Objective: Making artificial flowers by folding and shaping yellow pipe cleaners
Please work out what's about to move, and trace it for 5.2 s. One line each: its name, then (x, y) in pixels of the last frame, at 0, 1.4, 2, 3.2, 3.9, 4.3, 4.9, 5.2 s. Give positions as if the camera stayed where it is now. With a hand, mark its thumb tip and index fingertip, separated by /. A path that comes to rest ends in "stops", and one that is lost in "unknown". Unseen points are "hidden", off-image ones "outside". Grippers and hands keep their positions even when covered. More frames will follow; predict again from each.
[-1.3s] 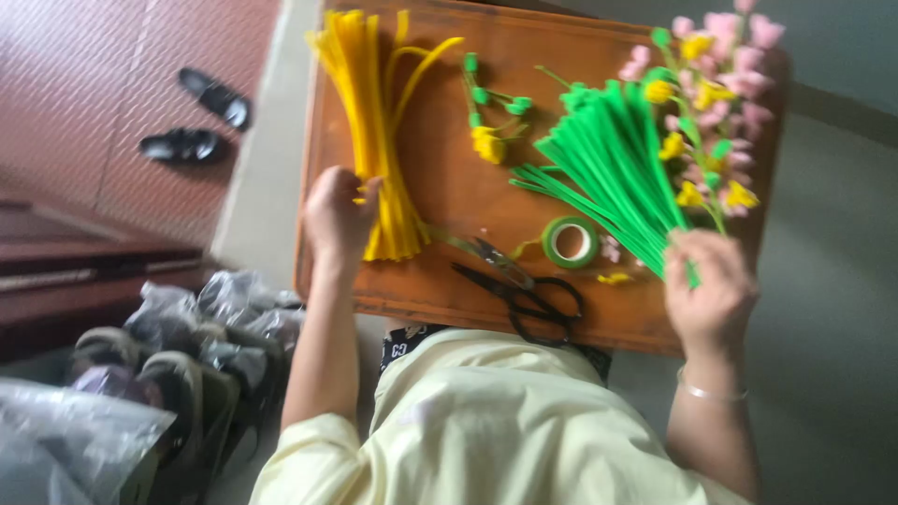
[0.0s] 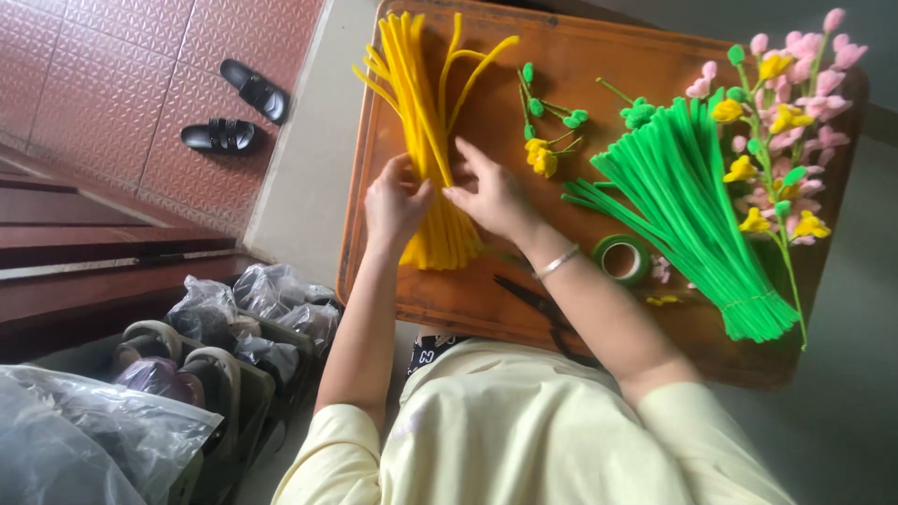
single yellow pipe cleaner: hidden (512, 139) (513, 148) (696, 216) (452, 109) (499, 110) (484, 111) (690, 234)
bundle of yellow pipe cleaners: (425, 147) (435, 160) (435, 163) (443, 158) stops
left hand: (430, 185)/(412, 157) (434, 214)/(400, 155) (406, 202)/(397, 174) (535, 229)/(570, 247) (438, 210)/(469, 211) (433, 217)/(465, 213) (435, 224)/(474, 223) (547, 284)/(545, 282)
right hand: (445, 194)/(456, 140) (478, 194)/(474, 192) (486, 204)/(482, 203) (644, 236)/(639, 229) (573, 147)/(547, 144) (568, 97)/(547, 108) (582, 212)/(563, 211) (571, 274)/(563, 252)

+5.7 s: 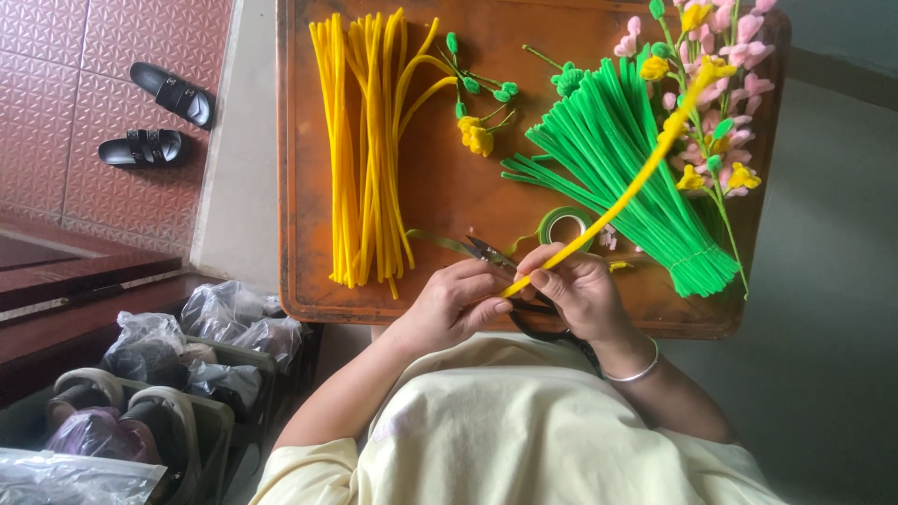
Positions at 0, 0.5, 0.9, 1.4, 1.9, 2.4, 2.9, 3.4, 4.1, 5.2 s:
single yellow pipe cleaner: (638, 182) (652, 181) (661, 183) (649, 155) (424, 191) (384, 270) (438, 370) (450, 336) (443, 351) (455, 343)
left hand: (518, 303)/(515, 297) (468, 237)/(524, 273) (468, 248)/(520, 270) (502, 265)/(516, 282) (505, 265)/(503, 289) (493, 261)/(506, 299) (497, 286)/(507, 288) (508, 270)/(499, 268) (509, 287)/(506, 281) (509, 277)/(502, 276)
right hand: (531, 273)/(522, 271) (537, 232)/(534, 220) (538, 230)/(539, 221) (516, 240)/(519, 225) (499, 255)/(504, 243) (497, 277)/(493, 271) (511, 269)/(506, 265) (514, 259)/(516, 251) (517, 278)/(511, 283) (516, 271)/(515, 272)

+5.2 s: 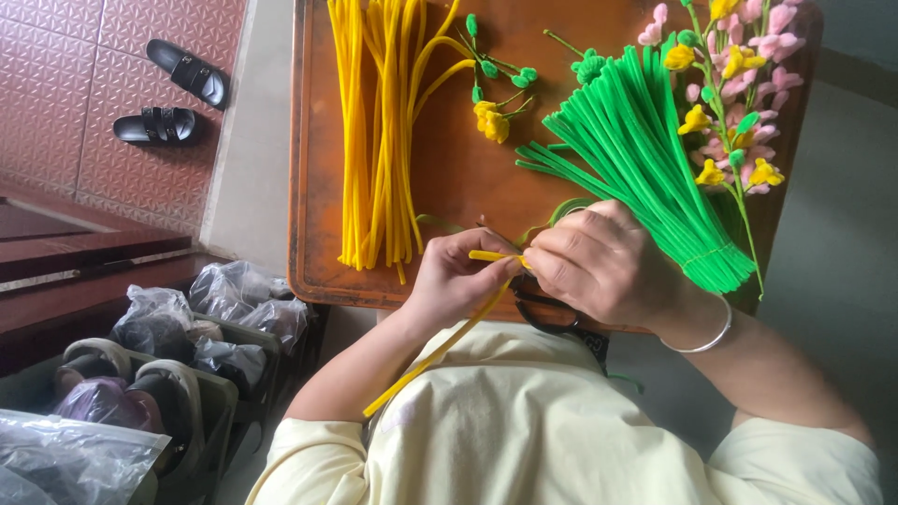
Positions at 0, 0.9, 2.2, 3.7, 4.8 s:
single yellow pipe cleaner: (463, 328) (488, 315) (589, 196) (471, 280) (513, 237)
left hand: (520, 264)/(513, 264) (515, 255)/(510, 250) (478, 205)/(478, 207) (501, 240)/(511, 237) (524, 244)/(513, 240)
right hand: (530, 257)/(529, 258) (519, 256)/(515, 253) (507, 261)/(507, 243) (520, 236)/(519, 238) (524, 227)/(536, 225)

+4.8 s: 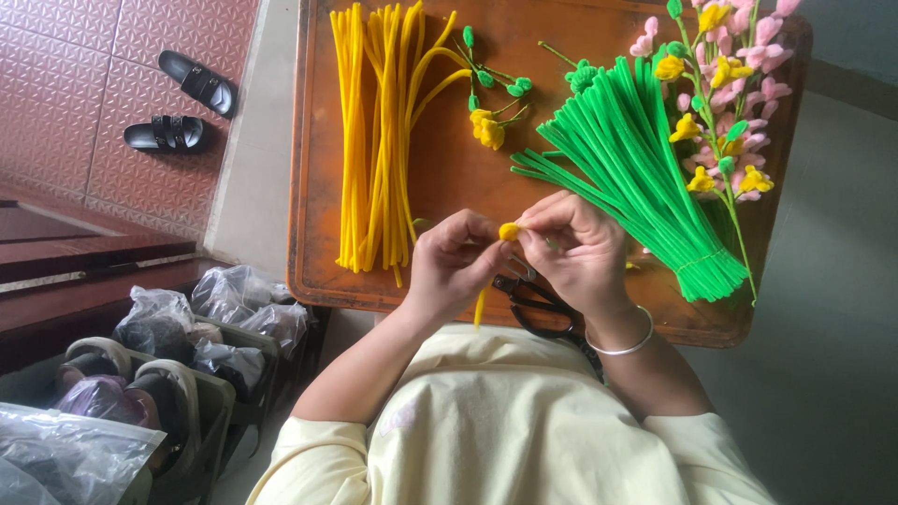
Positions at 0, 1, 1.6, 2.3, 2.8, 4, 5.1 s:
single yellow pipe cleaner: (505, 238) (501, 263) (515, 247) (512, 247) (510, 260) (491, 212) (512, 249)
left hand: (517, 246)/(506, 242) (508, 257)/(505, 256) (511, 260)/(506, 259) (518, 259)/(511, 260) (515, 268)/(511, 269) (482, 217)/(477, 210) (523, 264)/(515, 246)
right hand: (516, 228)/(527, 227) (520, 257)/(511, 261) (520, 242)/(521, 251) (520, 253)/(518, 234) (524, 258)/(515, 257) (490, 231)/(501, 222) (526, 244)/(522, 244)

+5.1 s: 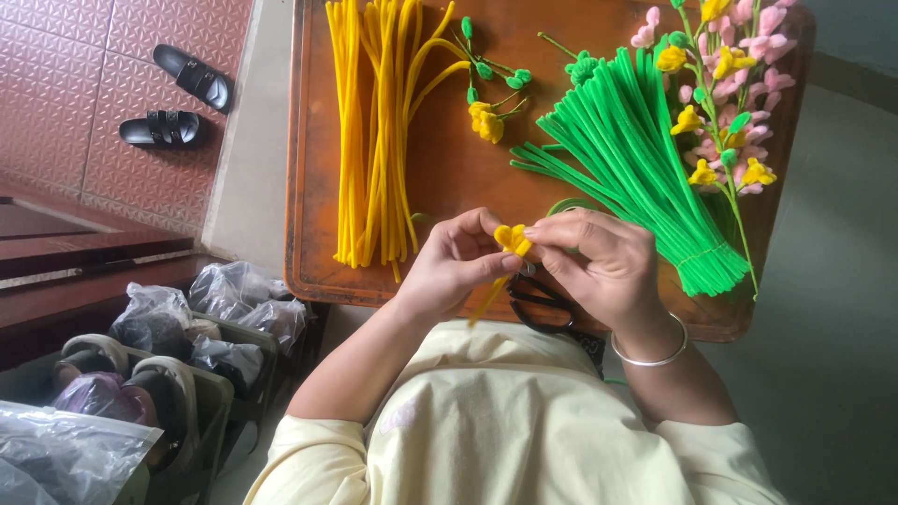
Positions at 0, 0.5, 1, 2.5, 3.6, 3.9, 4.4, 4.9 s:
single yellow pipe cleaner: (512, 244) (515, 243) (513, 242) (504, 251) (516, 254) (497, 228) (504, 248) (492, 222)
left hand: (523, 259)/(514, 242) (521, 258)/(515, 249) (513, 252)/(512, 246) (509, 263)/(504, 255) (497, 242)/(506, 241) (501, 238)/(495, 234) (508, 259)/(504, 254) (497, 233)/(490, 229)
right hand: (526, 239)/(522, 239) (538, 244)/(533, 236) (525, 236)/(531, 230) (519, 246)/(520, 241) (525, 238)/(522, 235) (515, 235)/(512, 219) (513, 256)/(511, 246) (493, 268)/(503, 216)

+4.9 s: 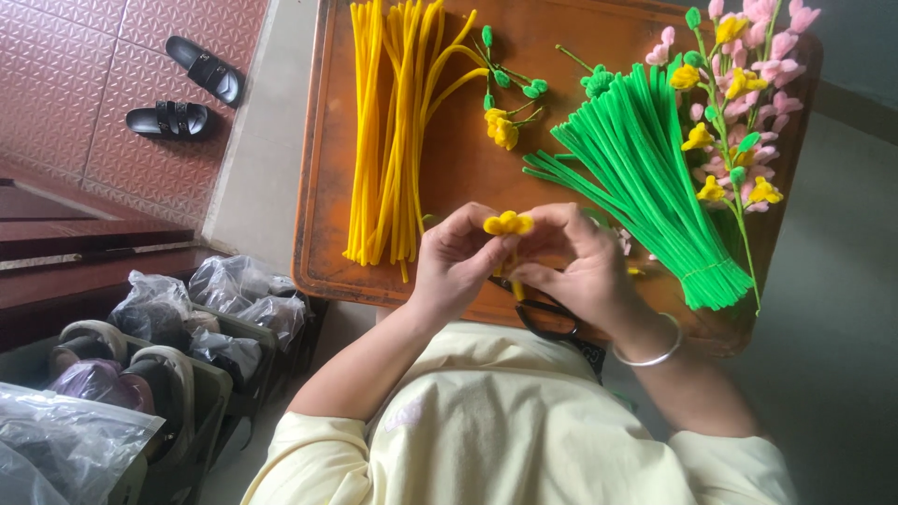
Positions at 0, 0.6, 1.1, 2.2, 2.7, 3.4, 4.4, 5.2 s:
single yellow pipe cleaner: (508, 226) (489, 210) (507, 213) (520, 241) (519, 245) (508, 246) (530, 272) (508, 238)
left hand: (513, 237)/(505, 232) (491, 214)/(485, 209) (506, 227)/(493, 234) (534, 259)/(524, 250) (519, 253)/(514, 252) (532, 256)/(517, 253) (514, 259)/(532, 263) (525, 248)/(515, 244)
right hand: (507, 271)/(520, 220) (491, 243)/(499, 244) (516, 219)/(525, 206) (540, 246)/(545, 236) (536, 240)/(539, 237) (528, 254)/(521, 254) (537, 264)/(544, 262) (526, 238)/(527, 247)

